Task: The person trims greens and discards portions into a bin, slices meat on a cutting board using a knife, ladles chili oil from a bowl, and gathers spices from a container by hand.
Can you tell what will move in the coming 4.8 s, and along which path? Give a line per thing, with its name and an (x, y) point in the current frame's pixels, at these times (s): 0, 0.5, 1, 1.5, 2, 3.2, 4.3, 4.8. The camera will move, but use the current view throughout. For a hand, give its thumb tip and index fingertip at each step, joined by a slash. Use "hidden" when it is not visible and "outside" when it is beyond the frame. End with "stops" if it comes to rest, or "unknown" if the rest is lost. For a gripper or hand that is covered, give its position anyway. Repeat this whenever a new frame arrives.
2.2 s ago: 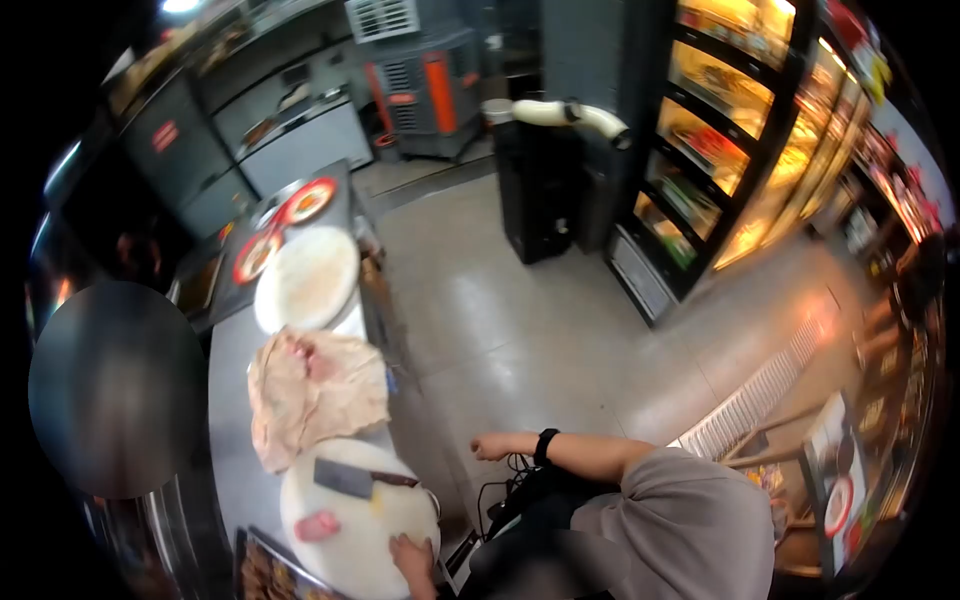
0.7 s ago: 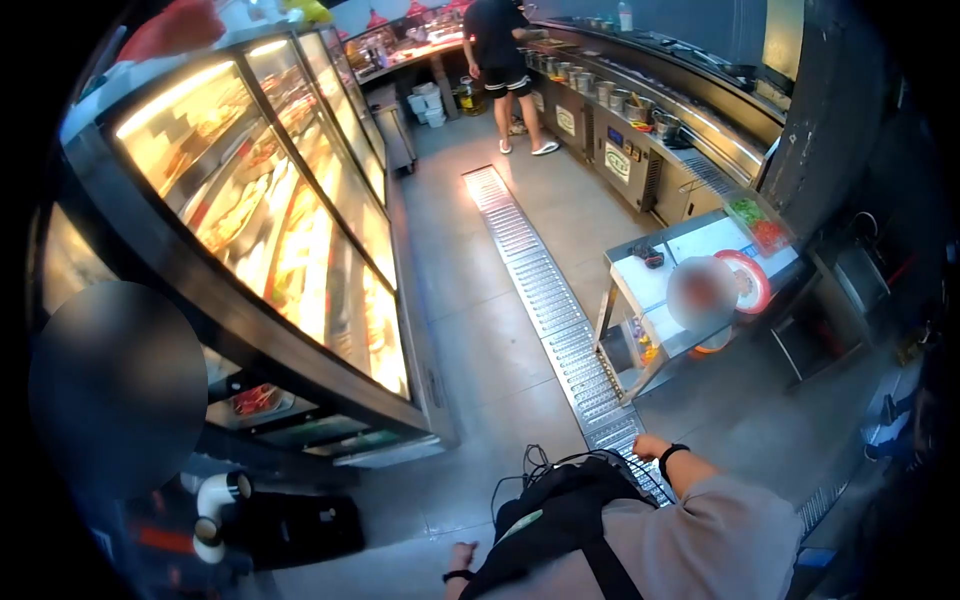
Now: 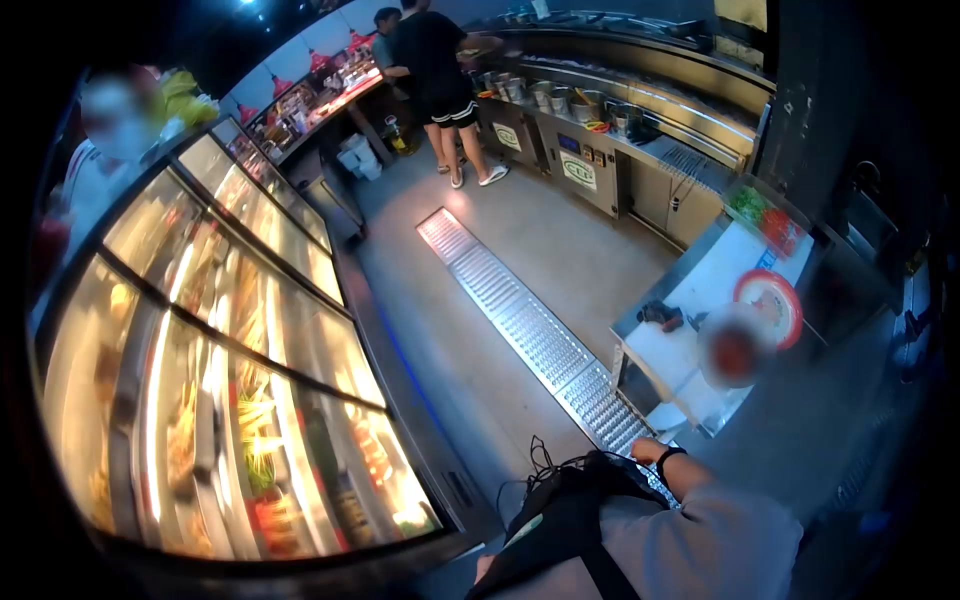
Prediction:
left hand: (498, 558)/(501, 559) (452, 485)/(454, 487) (371, 391)/(374, 394) (379, 334)/(380, 339) (383, 269)/(384, 273) (407, 179)/(406, 181) (384, 193)/(386, 195) (380, 192)/(381, 194)
right hand: (638, 461)/(638, 460) (554, 374)/(556, 376) (522, 329)/(523, 331) (503, 276)/(505, 278) (468, 206)/(468, 209) (499, 156)/(500, 157) (470, 150)/(469, 152) (466, 163)/(468, 165)

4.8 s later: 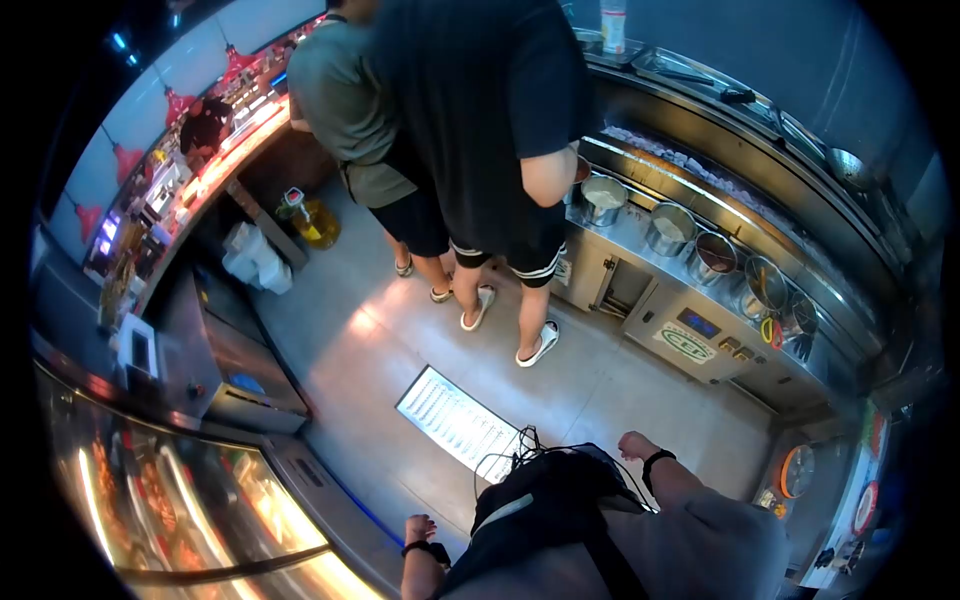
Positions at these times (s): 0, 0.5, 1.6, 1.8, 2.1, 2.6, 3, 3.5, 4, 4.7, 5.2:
left hand: (427, 516)/(431, 519) (478, 506)/(482, 509) (503, 476)/(504, 479) (494, 490)/(496, 491) (473, 512)/(478, 513) (385, 517)/(391, 521) (403, 468)/(405, 470) (533, 521)/(524, 522) (651, 554)/(647, 553) outside/(763, 599) outside
right hand: (618, 450)/(622, 453) (653, 421)/(655, 425) (677, 407)/(676, 411) (674, 402)/(672, 405) (644, 405)/(645, 409) (571, 449)/(569, 450) (611, 520)/(609, 525) outside outside outside outside

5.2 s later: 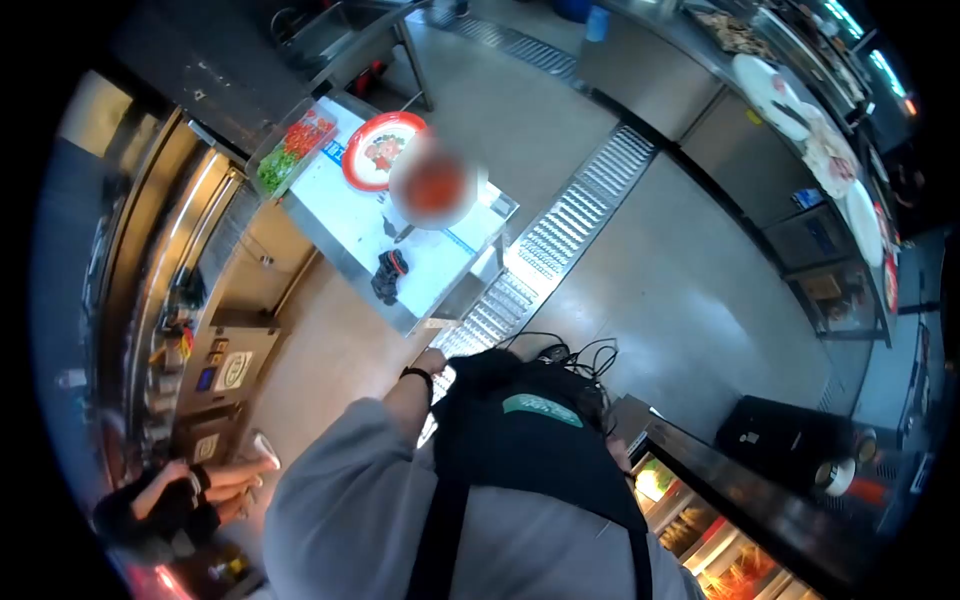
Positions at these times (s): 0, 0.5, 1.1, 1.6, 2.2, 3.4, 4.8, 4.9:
long-handled metal ladle: (410, 228) (410, 228) (428, 217) (451, 164) (460, 178) (445, 169) (472, 177) (472, 173)
left hand: (448, 362)/(445, 365) (486, 302)/(486, 307) (489, 339)/(489, 342) (582, 349)/(589, 349) (501, 362)/(503, 363) (488, 371)/(493, 372) stops
right hand: (608, 429)/(603, 431) (613, 225)/(609, 219) (428, 231)/(407, 222) (465, 143)/(465, 143) (472, 150)/(460, 154) (460, 161)/(449, 163) (482, 150)/(476, 156) (486, 144)/(479, 150)

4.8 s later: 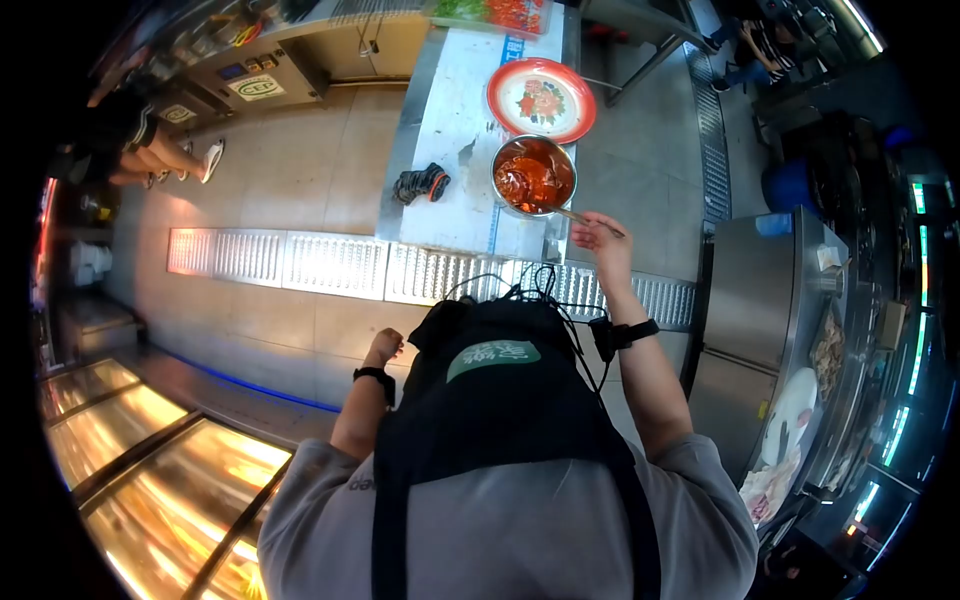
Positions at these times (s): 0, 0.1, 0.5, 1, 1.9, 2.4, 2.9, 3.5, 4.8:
long-handled metal ladle: (564, 211) (568, 211) (593, 192) (598, 177) (607, 172) (610, 172) (616, 169) (642, 172) (670, 161)
right hand: (595, 222)/(586, 216) (604, 224)/(594, 217) (639, 221)/(631, 212) (643, 227)/(637, 214) (655, 243)/(648, 232) (652, 245)/(646, 234) (659, 246)/(654, 235) (688, 266)/(685, 252) (708, 264)/(711, 255)

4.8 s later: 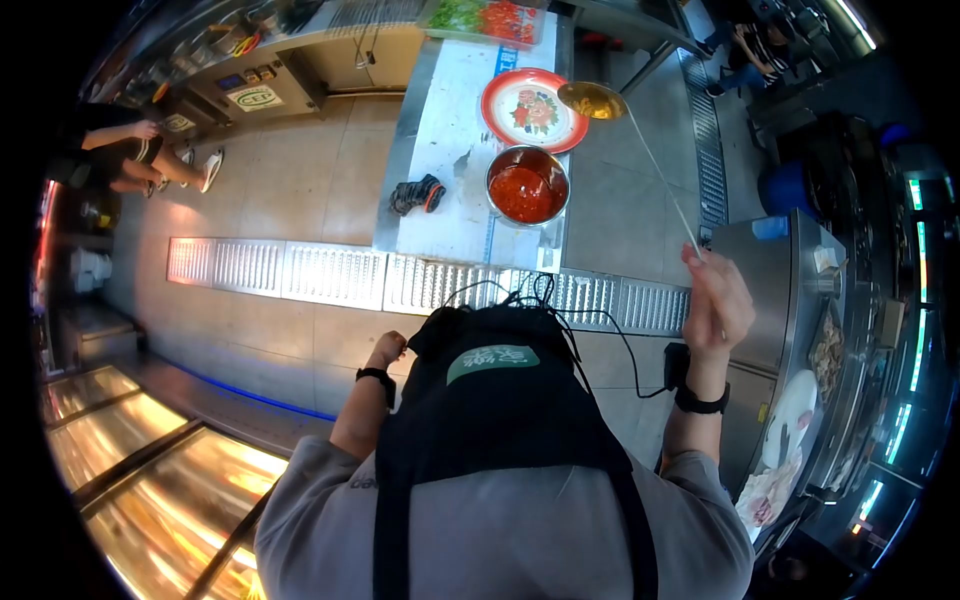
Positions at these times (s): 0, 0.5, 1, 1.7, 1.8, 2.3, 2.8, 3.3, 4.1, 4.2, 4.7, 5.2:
long-handled metal ladle: (655, 169) (678, 161) (577, 199) (565, 203) (566, 202) (565, 204) (564, 202) (563, 201) (561, 198) (561, 198) (557, 198) (560, 207)
right hand: (695, 269)/(698, 261) (718, 274)/(717, 264) (614, 247)/(607, 236) (595, 228)/(592, 219) (597, 226)/(593, 220) (594, 225)/(591, 219) (593, 223)/(590, 217) (593, 221)/(589, 215) (599, 212)/(592, 209) (599, 212)/(593, 208) (594, 211)/(588, 206) (598, 219)/(592, 214)

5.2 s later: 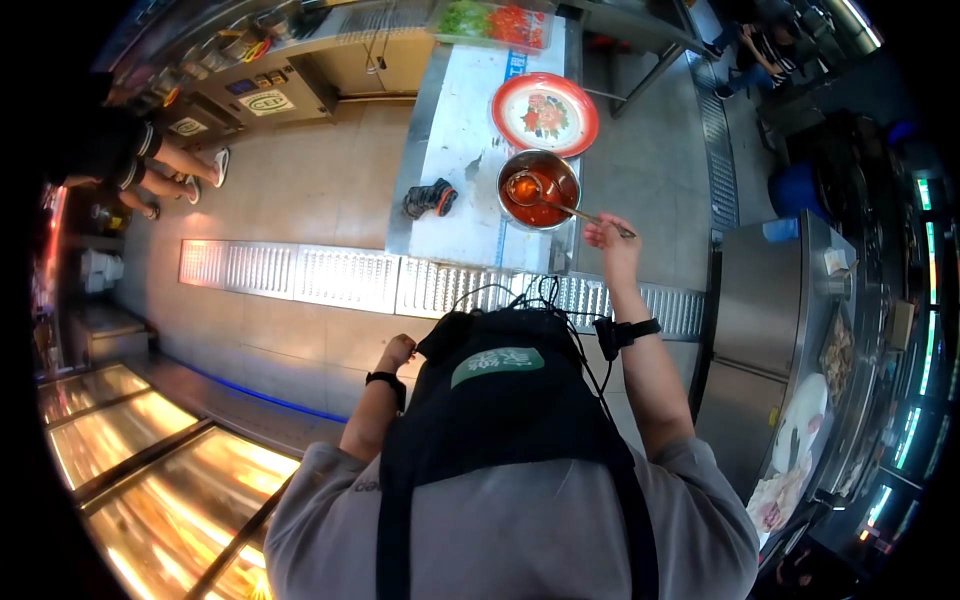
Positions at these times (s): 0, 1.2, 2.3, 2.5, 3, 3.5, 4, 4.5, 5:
long-handled metal ladle: (570, 210) (633, 195) (639, 192) (640, 191) (646, 196) (640, 191) (640, 186) (662, 171) (690, 169)
right hand: (608, 223)/(602, 217) (695, 230)/(685, 220) (700, 226)/(692, 215) (701, 229)/(693, 218) (702, 239)/(696, 228) (688, 247)/(685, 232) (681, 250)/(677, 239) (708, 262)/(704, 251) (739, 279)/(735, 267)

